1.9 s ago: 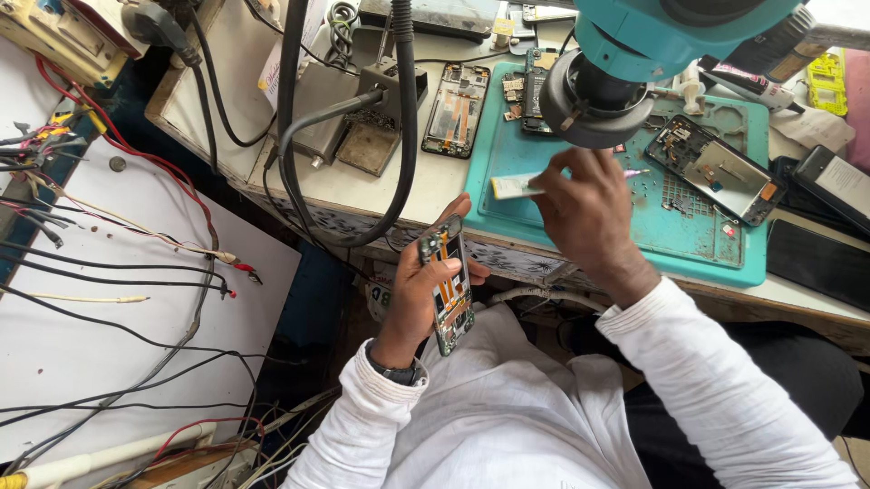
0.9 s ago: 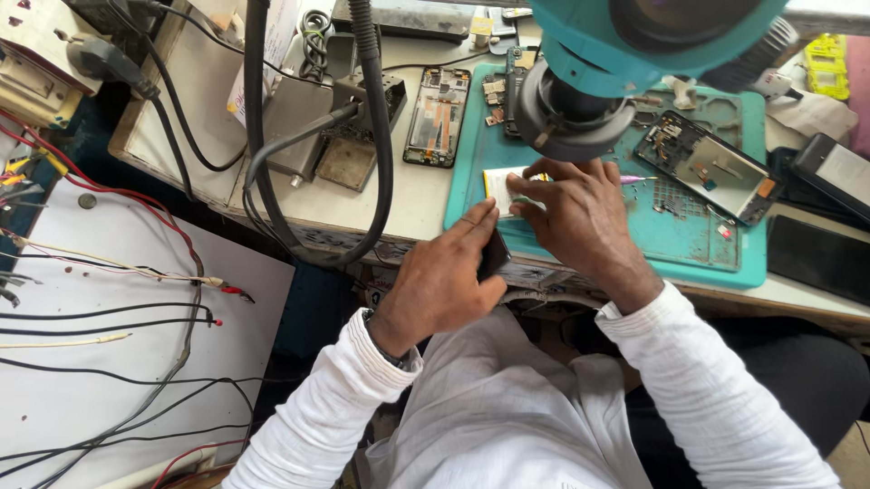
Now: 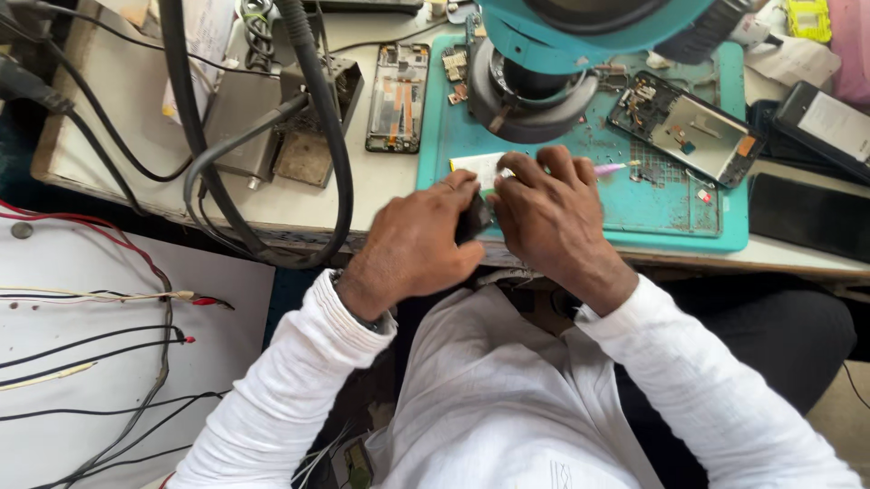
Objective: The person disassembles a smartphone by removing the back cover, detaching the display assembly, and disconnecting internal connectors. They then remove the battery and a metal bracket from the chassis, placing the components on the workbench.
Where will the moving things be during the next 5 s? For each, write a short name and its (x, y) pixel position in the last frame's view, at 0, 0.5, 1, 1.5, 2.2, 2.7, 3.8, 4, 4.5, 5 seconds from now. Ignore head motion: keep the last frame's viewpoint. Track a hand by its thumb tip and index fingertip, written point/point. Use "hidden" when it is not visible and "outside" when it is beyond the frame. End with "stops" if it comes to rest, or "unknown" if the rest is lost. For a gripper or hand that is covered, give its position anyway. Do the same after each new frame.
opened smartphone with orange flex cables: (473, 220) (439, 305) (532, 394) (527, 279) (644, 317) (602, 240) (598, 246) (604, 246) (620, 255) (639, 260)
white phone battery with yellow edge: (480, 174) (495, 176) hidden hidden (857, 150) stops
purple precision screwdriver: (604, 170) (630, 146) (671, 233) (714, 323) (713, 300) (712, 281) hidden hidden (682, 315) (668, 320)
left hand: (467, 246)/(467, 187) (395, 247)/(465, 220) (478, 314)/(576, 338) (452, 219)/(557, 226) (576, 249)/(681, 294) (548, 206)/(633, 221) (549, 235)/(622, 210) (555, 241)/(630, 220) (581, 272)/(642, 229) (603, 299)/(652, 234)
right hand: (493, 203)/(500, 192) (510, 188)/(522, 142) (789, 157)/(788, 141) (701, 334)/(697, 310) (673, 244)/(667, 239) (643, 261)/(671, 245) (590, 278)/(609, 269) (593, 282)/(612, 271) (611, 289)/(678, 291) (615, 289)/(679, 316)

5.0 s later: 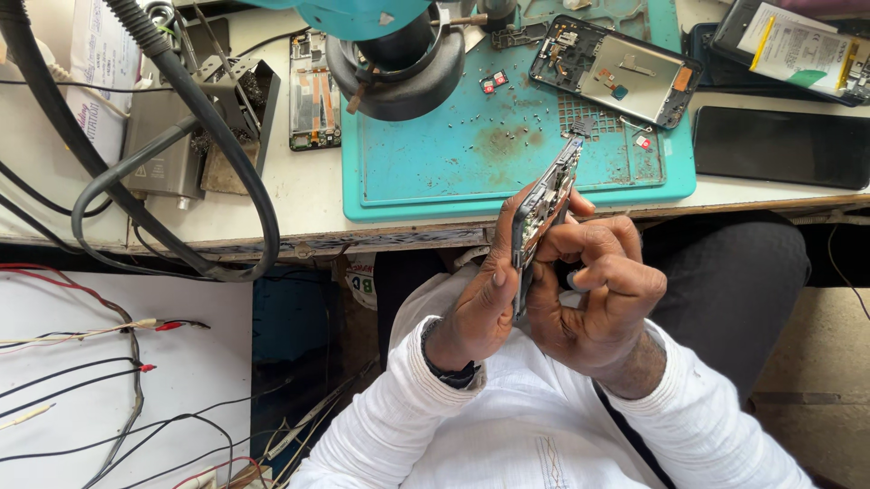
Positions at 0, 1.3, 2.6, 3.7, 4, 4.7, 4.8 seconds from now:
opened smartphone with orange flex cables: (542, 221) (552, 232) (537, 219) (499, 202) (494, 201) (496, 213) (500, 217)
purple precision screwdriver: (579, 278) (601, 280) (636, 214) (602, 237) hidden hidden hidden
small black square phone part: hidden hidden hidden (507, 298) (558, 279) (684, 167) (684, 169)
left hand: (499, 269)/(563, 190) (505, 264)/(568, 208) (483, 224)/(554, 204) (435, 186)/(535, 164) (430, 178)/(528, 159) (440, 191)/(534, 169) (441, 192)/(542, 171)
right hand: (539, 252)/(588, 272) (544, 275)/(609, 289) (538, 264)/(548, 263) (514, 299)/(525, 299) (568, 272)/(585, 260) (679, 172)/(697, 157) (687, 170)/(718, 141)

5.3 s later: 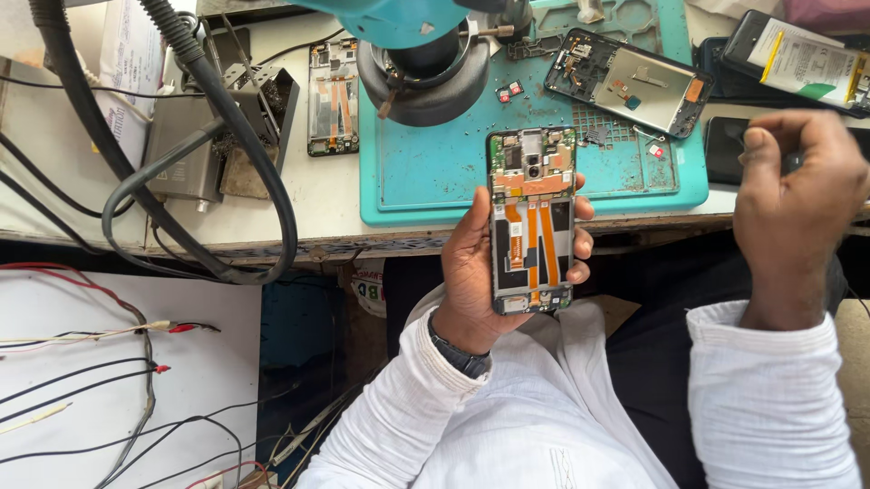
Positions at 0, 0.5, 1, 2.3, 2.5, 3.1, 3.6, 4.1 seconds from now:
opened smartphone with orange flex cables: (531, 220) (547, 222) (551, 224) (562, 240) (561, 237) (522, 213) (515, 222) (567, 246)
purple precision screwdriver: (791, 162) hidden hidden hidden hidden (645, 237) (623, 320) hidden
left hand: (473, 189)/(570, 187) (490, 189)/(585, 188) (495, 191)/(590, 189) (520, 233)/(573, 199) (518, 224)/(575, 204) (462, 204)/(543, 180) (460, 215)/(543, 179) (599, 281)/(538, 164)
right hand: (763, 145)/(754, 136) (752, 123)/(737, 107) (750, 117)/(759, 106) (554, 240)/(575, 233) (554, 242)/(575, 217) (545, 282)/(554, 282) (530, 342)/(584, 275) (579, 356)/(564, 266)

